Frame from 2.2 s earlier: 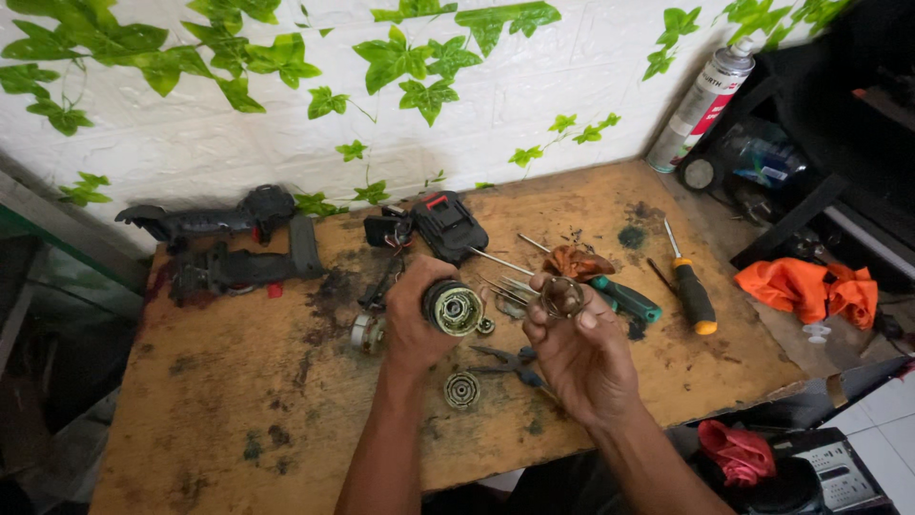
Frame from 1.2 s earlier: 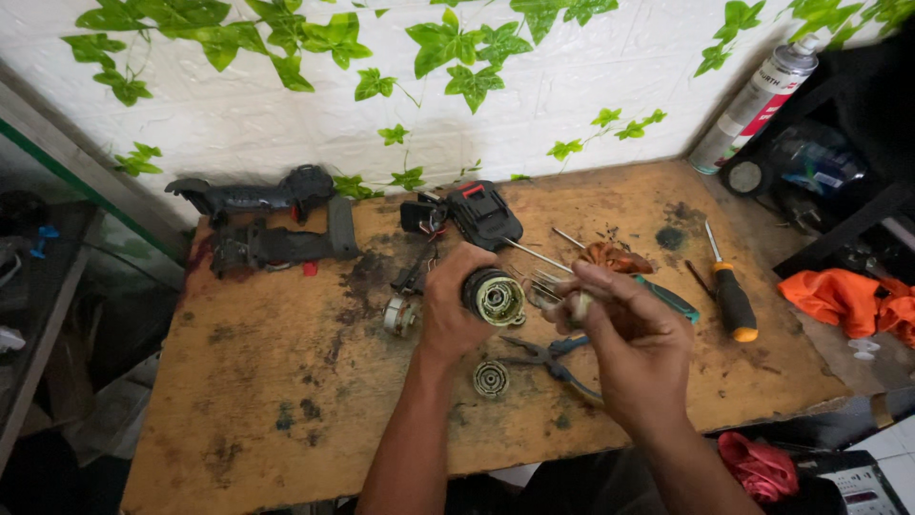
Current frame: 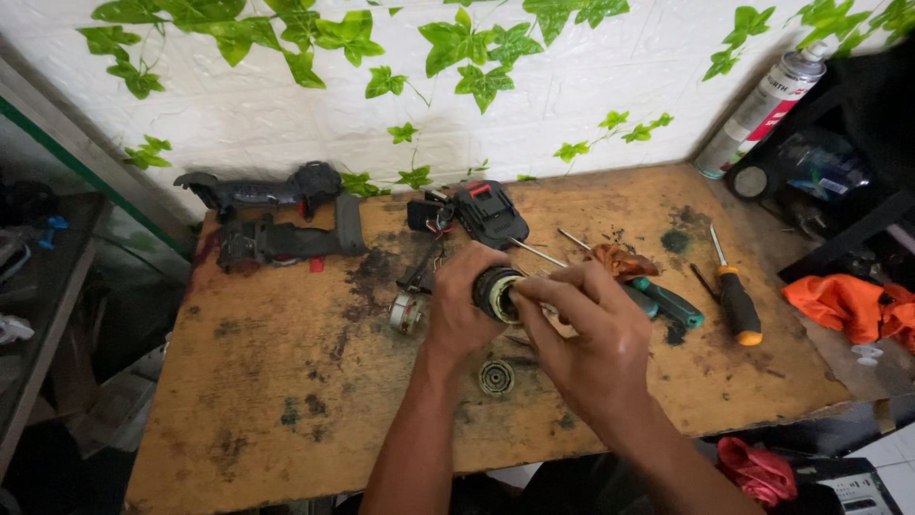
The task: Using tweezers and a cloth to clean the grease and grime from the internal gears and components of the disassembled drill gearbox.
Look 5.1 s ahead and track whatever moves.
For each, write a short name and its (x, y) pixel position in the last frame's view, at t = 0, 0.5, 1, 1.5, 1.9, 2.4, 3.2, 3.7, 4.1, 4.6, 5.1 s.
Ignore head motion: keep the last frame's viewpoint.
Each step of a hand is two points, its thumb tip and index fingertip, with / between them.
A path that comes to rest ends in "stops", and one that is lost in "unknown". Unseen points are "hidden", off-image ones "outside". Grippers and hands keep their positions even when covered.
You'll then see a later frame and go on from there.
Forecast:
right hand: (518, 292)/(521, 284) (528, 319)/(530, 292) (523, 313)/(529, 298) (526, 308)/(532, 310) (524, 306)/(526, 317) (518, 307)/(528, 310) (572, 284)/(558, 269) (575, 291)/(555, 280) (575, 294)/(548, 286) (568, 310)/(539, 298) (556, 318)/(527, 301)

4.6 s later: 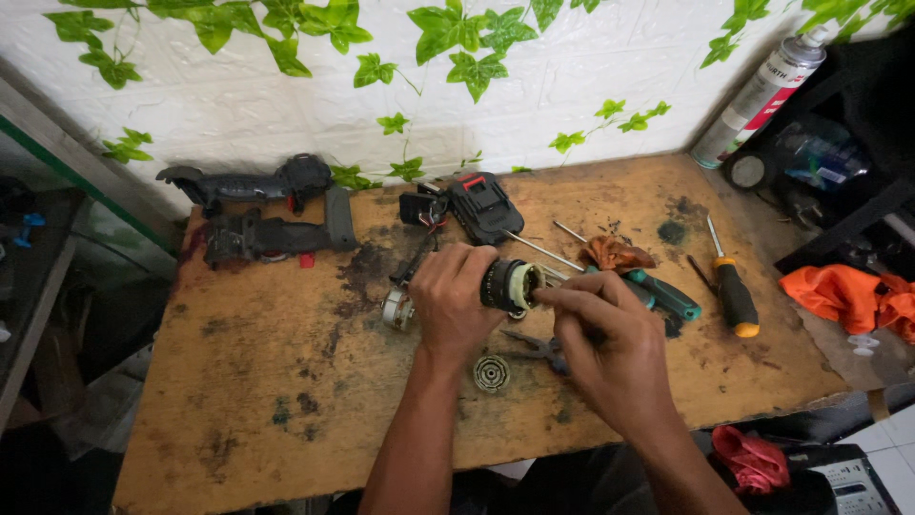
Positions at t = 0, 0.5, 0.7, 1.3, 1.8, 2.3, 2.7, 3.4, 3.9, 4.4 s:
left hand: (507, 270)/(494, 263) (514, 276)/(494, 263) (507, 272)/(496, 260) (511, 270)/(495, 259) (518, 272)/(495, 254) (513, 266)/(498, 261) (507, 270)/(495, 263) (506, 267)/(493, 258) (517, 274)/(492, 254) (545, 299)/(523, 254)
right hand: (566, 307)/(536, 295) (554, 316)/(524, 298) (555, 310)/(526, 286) (569, 306)/(536, 283) (546, 317)/(518, 298) (550, 299)/(531, 283) (553, 292)/(530, 278) (550, 306)/(528, 303) (529, 310)/(530, 285) (483, 310)/(494, 249)

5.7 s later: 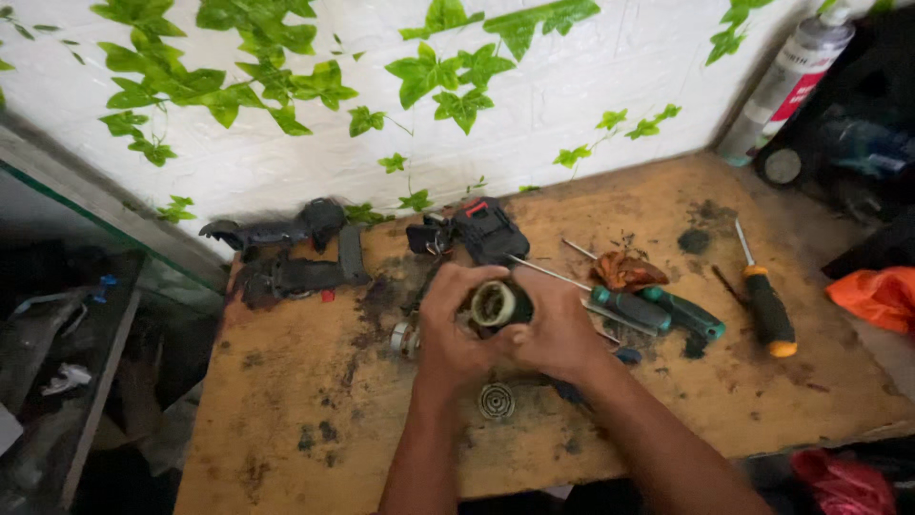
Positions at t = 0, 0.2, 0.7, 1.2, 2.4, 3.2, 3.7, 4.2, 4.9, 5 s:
black cylindrical drill gearbox housing: (499, 305) (492, 305) (496, 310) (501, 306) (499, 322) (497, 321) (496, 321) (496, 325) (504, 324) (504, 325)
left hand: (530, 333)/(503, 265) (502, 297)/(486, 277) (449, 281)/(472, 270) (452, 286)/(468, 267) (463, 293)/(454, 321) (465, 281)/(456, 322) (458, 280)/(456, 320) (461, 281)/(457, 322) (475, 297)/(453, 328) (476, 296)/(458, 328)
right hand: (488, 316)/(501, 301) (493, 312)/(483, 279) (476, 335)/(491, 284) (485, 331)/(495, 271) (478, 347)/(480, 293) (479, 351)/(483, 285) (477, 355)/(491, 285) (472, 362)/(483, 288) (480, 351)/(487, 294) (483, 355)/(488, 298)

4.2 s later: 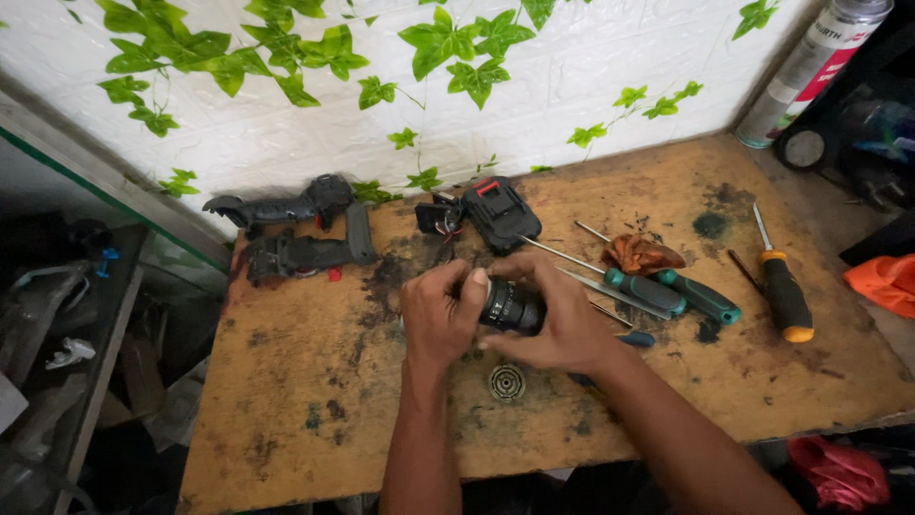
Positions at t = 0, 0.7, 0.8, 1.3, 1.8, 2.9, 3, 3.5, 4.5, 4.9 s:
black cylindrical drill gearbox housing: (509, 306) (518, 306) (517, 307) (516, 304) (518, 303) (504, 299) (507, 298) (521, 292) (517, 291) (526, 268)
left hand: (474, 261)/(469, 303) (489, 277)/(465, 309) (490, 276)/(469, 309) (483, 263)/(470, 302) (488, 267)/(475, 303) (537, 288)/(489, 294) (538, 287)/(488, 296) (566, 295)/(503, 293) (480, 254)/(485, 292) (493, 257)/(502, 247)
right hand: (484, 343)/(496, 268) (492, 332)/(499, 275) (495, 336)/(500, 279) (493, 331)/(500, 273) (502, 333)/(505, 270) (489, 315)/(506, 255) (493, 310)/(512, 256) (541, 284)/(498, 274) (490, 314)/(503, 255) (503, 276)/(537, 240)

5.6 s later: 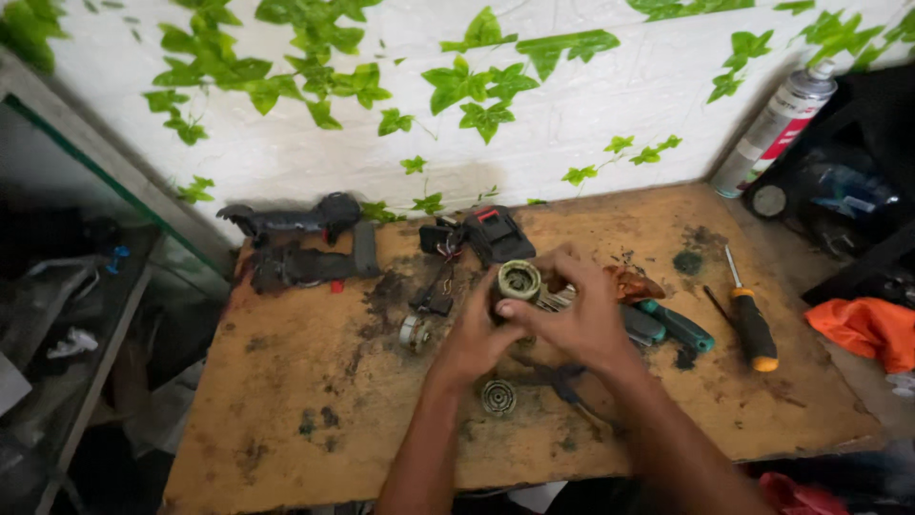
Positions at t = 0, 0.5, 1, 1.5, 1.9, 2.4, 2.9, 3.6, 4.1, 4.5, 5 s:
black cylindrical drill gearbox housing: (516, 286) (512, 311) (499, 328) (509, 317) (513, 336) (508, 369) (509, 377) (517, 348) (514, 329) (509, 317) (515, 318)
left hand: (534, 316)/(522, 263) (547, 323)/(532, 285) (543, 335)/(535, 301) (531, 322)/(520, 295) (509, 376)/(542, 315) (533, 405)/(562, 345) (534, 413)/(567, 354) (545, 374)/(553, 330) (539, 338)/(529, 311) (539, 324)/(527, 285) (553, 343)/(527, 295)
right hand: (500, 303)/(535, 285) (505, 292)/(523, 281) (484, 339)/(505, 320) (482, 343)/(496, 299) (490, 371)/(506, 327) (481, 393)/(510, 370) (483, 397)/(491, 376) (486, 372)/(516, 328) (481, 327)/(517, 311) (506, 353)/(505, 325) (514, 342)/(523, 337)

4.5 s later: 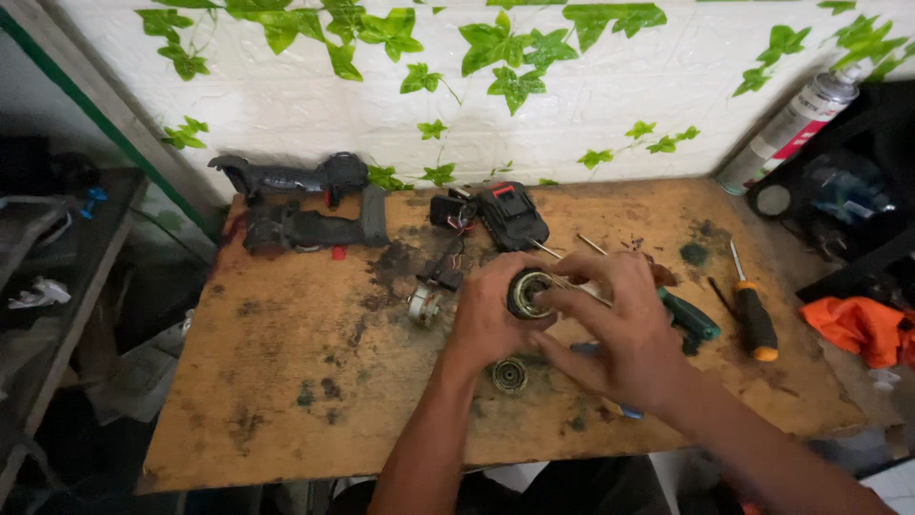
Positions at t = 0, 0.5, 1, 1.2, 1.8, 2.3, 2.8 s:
left hand: (563, 304)/(551, 264) (571, 324)/(546, 274) (558, 298)/(538, 262) (551, 291)/(529, 262) (550, 299)/(541, 272) (543, 318)/(546, 275) (559, 318)/(545, 273)
right hand: (535, 330)/(538, 301) (539, 320)/(551, 315) (570, 302)/(583, 289) (562, 337)/(572, 329) (583, 319)/(574, 303) (545, 315)/(526, 293) (541, 312)/(531, 298)

